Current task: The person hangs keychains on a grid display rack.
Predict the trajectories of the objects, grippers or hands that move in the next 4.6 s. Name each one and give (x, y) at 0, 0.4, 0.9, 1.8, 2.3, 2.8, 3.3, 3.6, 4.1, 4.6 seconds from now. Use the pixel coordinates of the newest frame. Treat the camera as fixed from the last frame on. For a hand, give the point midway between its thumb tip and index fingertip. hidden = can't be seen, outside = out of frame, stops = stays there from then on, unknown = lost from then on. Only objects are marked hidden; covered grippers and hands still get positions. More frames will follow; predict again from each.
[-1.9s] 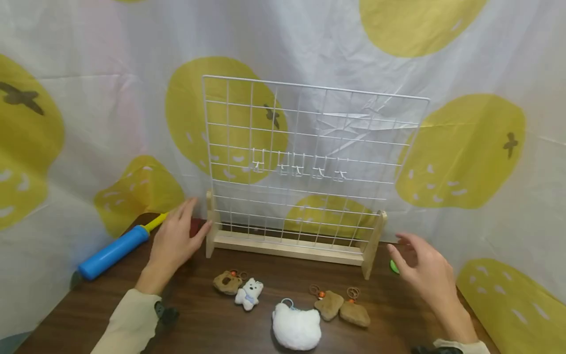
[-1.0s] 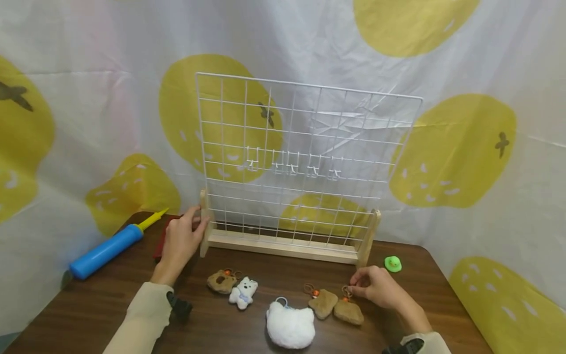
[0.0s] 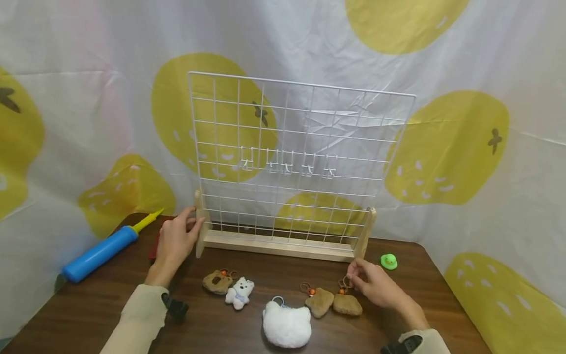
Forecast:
brown plush keychain: (347, 304) (347, 293) (341, 269) (323, 228) (323, 203) stops
right hand: (348, 270) (347, 262) (351, 245) (339, 202) (338, 179) (335, 179) (338, 205) (327, 238) (311, 272) (313, 274)

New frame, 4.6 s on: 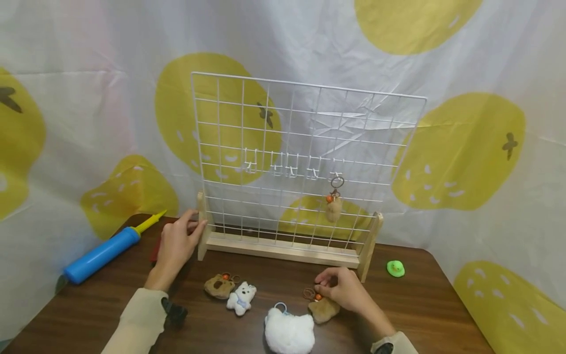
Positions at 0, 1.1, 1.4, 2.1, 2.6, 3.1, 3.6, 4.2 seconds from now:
brown plush keychain: (324, 309) (326, 313) (326, 313) (326, 309) (323, 297) (312, 274) (304, 260) (303, 233)
right hand: (317, 279) (324, 286) (325, 286) (328, 275) (324, 264) (324, 247) (318, 232) (313, 207)

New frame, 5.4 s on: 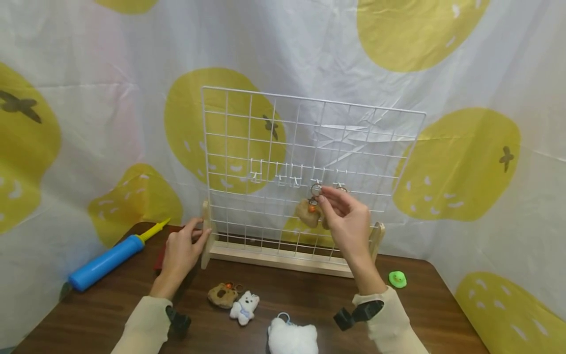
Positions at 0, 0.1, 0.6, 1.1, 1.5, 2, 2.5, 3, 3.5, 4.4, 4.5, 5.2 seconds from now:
white cat-head plush keychain: (293, 337) (293, 337) (293, 337) (293, 337) (293, 337) (293, 339) (293, 339) (293, 339) (295, 332) (298, 273) (301, 265) (290, 223)
right hand: (320, 193) (321, 194) (323, 215) (296, 275) (289, 299) (293, 302) (301, 309) (306, 308) (302, 287) (309, 239) (309, 234) (302, 195)

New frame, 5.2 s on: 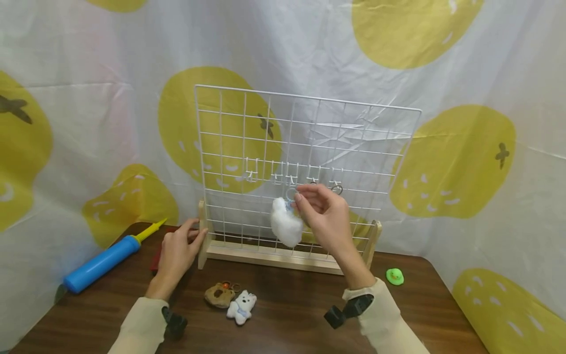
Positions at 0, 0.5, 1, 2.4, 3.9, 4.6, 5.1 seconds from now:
small white bear keychain: (241, 307) (241, 307) (241, 307) (241, 307) (239, 311) (248, 301) (258, 281)
right hand: (298, 194) (298, 186) (299, 189) (272, 259) (259, 298) (264, 282) (269, 264)

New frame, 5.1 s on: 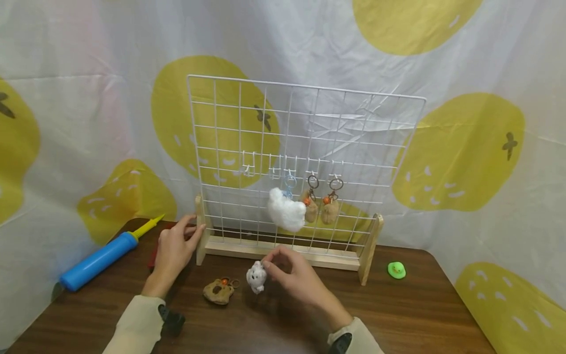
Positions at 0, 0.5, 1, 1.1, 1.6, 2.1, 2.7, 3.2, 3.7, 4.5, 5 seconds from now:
small white bear keychain: (256, 277) (257, 271) (261, 252) (266, 241) (267, 216) (260, 205) (259, 200) (260, 194) (260, 195) (265, 201) (268, 201)
right hand: (268, 259) (271, 248) (267, 229) (268, 224) (268, 200) (270, 185) (274, 179) (275, 174) (272, 174) (275, 178) (260, 224)

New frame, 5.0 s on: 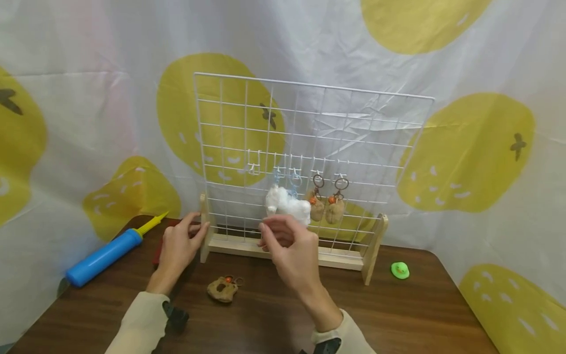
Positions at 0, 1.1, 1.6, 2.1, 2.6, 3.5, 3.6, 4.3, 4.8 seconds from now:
brown capybara plush keychain: (222, 289) (222, 289) (222, 290) (227, 288) (229, 287) (244, 283) (245, 282) (246, 265) (248, 232)
right hand: (265, 222) (241, 273) (242, 281) (252, 287) (254, 284) (255, 259) (255, 258) (251, 240) (254, 203)

